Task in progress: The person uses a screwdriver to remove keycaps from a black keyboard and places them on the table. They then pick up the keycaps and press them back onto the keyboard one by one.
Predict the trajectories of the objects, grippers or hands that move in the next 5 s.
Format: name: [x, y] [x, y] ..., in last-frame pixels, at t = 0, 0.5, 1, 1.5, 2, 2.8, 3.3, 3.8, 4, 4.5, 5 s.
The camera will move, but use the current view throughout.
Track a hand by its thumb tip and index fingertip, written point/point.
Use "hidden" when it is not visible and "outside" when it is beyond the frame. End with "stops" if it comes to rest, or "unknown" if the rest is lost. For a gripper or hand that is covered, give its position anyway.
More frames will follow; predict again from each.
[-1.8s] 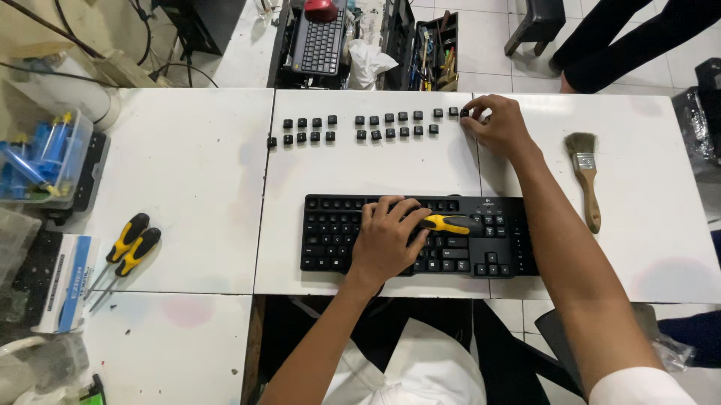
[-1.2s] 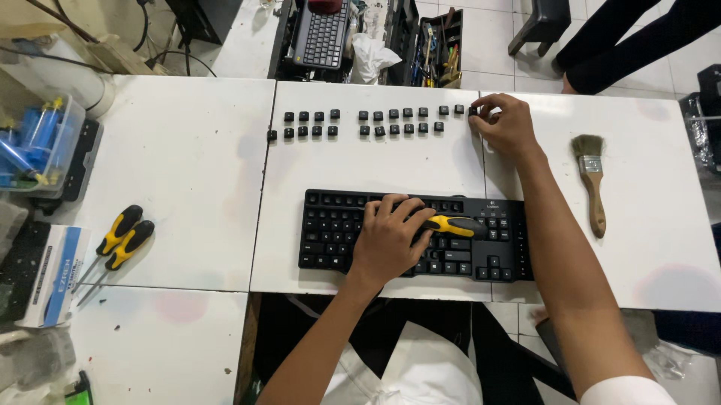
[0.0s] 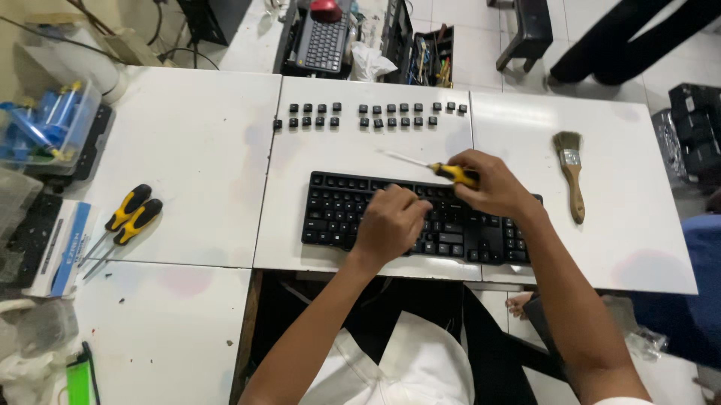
yellow and black screwdriver: [444, 170] [476, 157] [446, 171] [438, 189] [442, 182] [440, 175] [439, 169] [428, 165] [428, 165] [427, 165] [421, 165]
black keycap: hidden hidden hidden [434, 172] [440, 151] [450, 121] stops
left hand: [427, 209]/[421, 211] [444, 209]/[441, 203] [441, 163]/[437, 161] [435, 166]/[434, 157] [436, 162]/[432, 143] [439, 181]/[438, 169] [433, 172]/[434, 162] [420, 170]/[421, 158] [421, 171]/[422, 158] [421, 171]/[422, 159] [415, 170]/[414, 159]
right hand: [454, 186]/[447, 167] [472, 177]/[468, 172] [445, 181]/[450, 168] [443, 180]/[440, 161] [442, 160]/[439, 148] [452, 128]/[451, 113] [463, 207]/[457, 193] [455, 214]/[454, 205] [453, 217]/[454, 209] [451, 219]/[454, 215] [470, 139]/[469, 133]

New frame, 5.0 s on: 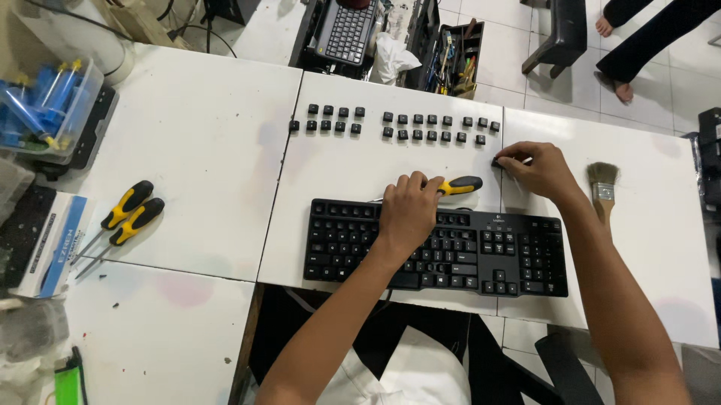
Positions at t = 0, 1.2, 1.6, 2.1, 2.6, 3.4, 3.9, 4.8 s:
yellow and black screwdriver: [446, 188] [445, 188] [451, 191] [455, 192] [452, 208] stops
wide black keycap: [498, 163] [498, 142] stops
medium-width black keycap: hidden hidden hidden hidden [316, 232] [291, 160] [291, 146] [294, 143]
left hand: [438, 194]/[439, 180] [437, 195]/[438, 182] [432, 194]/[446, 182] [372, 187]/[375, 166] [319, 239]/[321, 233] [291, 153]/[291, 152] [294, 156]/[294, 139] [294, 153]/[296, 137]
right hand: [501, 162]/[499, 156] [498, 150]/[503, 129] [490, 171]/[496, 152] [455, 201]/[461, 201] [455, 206]/[467, 205] stops

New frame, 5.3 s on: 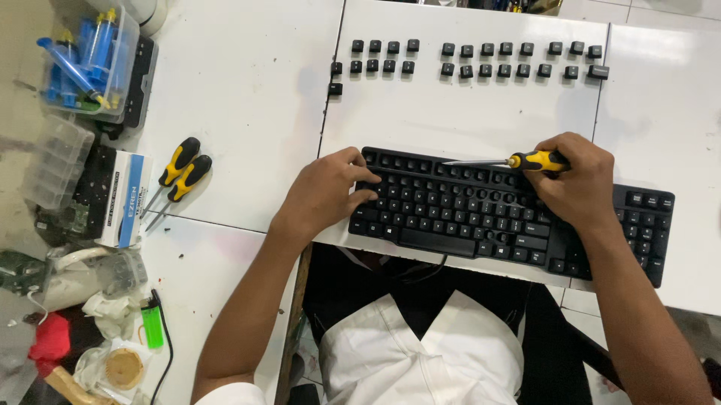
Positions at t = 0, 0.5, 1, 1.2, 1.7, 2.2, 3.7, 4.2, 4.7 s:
black keycap: hidden [376, 197] [355, 131] [351, 136] [349, 146] [347, 129] [354, 87] stops
left hand: [374, 196]/[376, 183] [378, 201]/[380, 198] [352, 133]/[354, 133] [349, 136]/[350, 132] [350, 160]/[355, 134] [352, 137]/[352, 119] [363, 96]/[358, 79] [395, 204]/[393, 200] [349, 151]/[349, 143]

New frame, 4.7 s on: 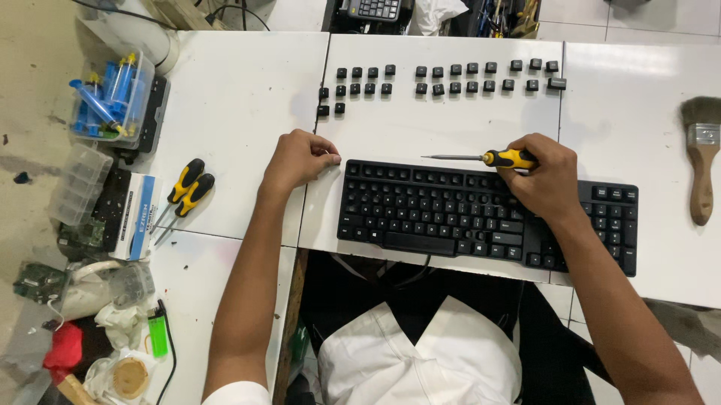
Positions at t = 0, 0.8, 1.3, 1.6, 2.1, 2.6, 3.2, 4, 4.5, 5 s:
black keycap: [337, 161] [352, 126] [356, 109] stops
black keycap: hidden hidden hidden hidden hidden hidden [358, 147] [374, 107] stops
left hand: [336, 163]/[336, 156] [350, 133]/[351, 121] [352, 117]/[354, 102] [353, 117]/[356, 100] [357, 121]/[356, 95] [388, 207]/[391, 200] [358, 142]/[355, 131] [369, 116]/[372, 103] [368, 113]/[372, 97] [369, 113]/[372, 96]

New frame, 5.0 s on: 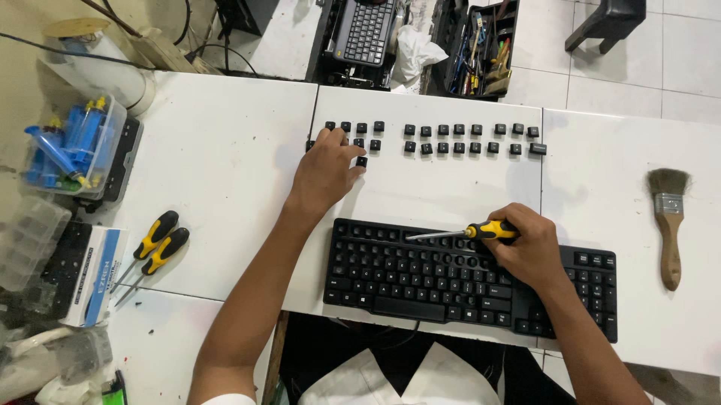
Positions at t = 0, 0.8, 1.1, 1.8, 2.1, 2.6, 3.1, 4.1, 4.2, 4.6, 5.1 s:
black keycap: hidden hidden hidden hidden [382, 245] [350, 207] [366, 189] [377, 160] [376, 162] stops
left hand: [357, 171]/[361, 154] [355, 169]/[358, 154] [358, 172]/[359, 150] [392, 277]/[390, 263] [384, 248]/[380, 242] [348, 212]/[345, 196] [363, 197]/[366, 187] [373, 170]/[378, 157] [373, 171]/[377, 156] [378, 178]/[377, 163] [405, 278]/[405, 263]

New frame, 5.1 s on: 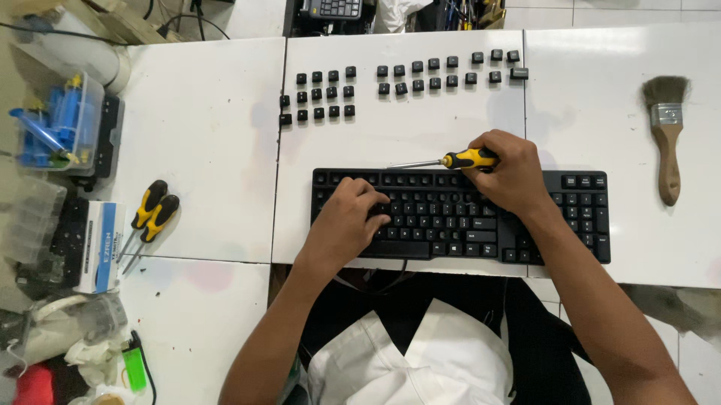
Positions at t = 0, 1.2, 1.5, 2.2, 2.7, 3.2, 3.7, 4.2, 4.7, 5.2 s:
black keycap: hidden [384, 135] [384, 116] [384, 107] stops
black keycap: hidden hidden hidden hidden hidden hidden [396, 168] [394, 149] [405, 121] [403, 107]
left hand: [386, 218]/[385, 204] [379, 146]/[387, 130] [378, 128]/[384, 110] [380, 120]/[384, 101] [389, 127]/[388, 109] [395, 224]/[392, 207] [393, 173]/[392, 167] [394, 155]/[392, 137] [402, 128]/[406, 121] [396, 125]/[403, 112]

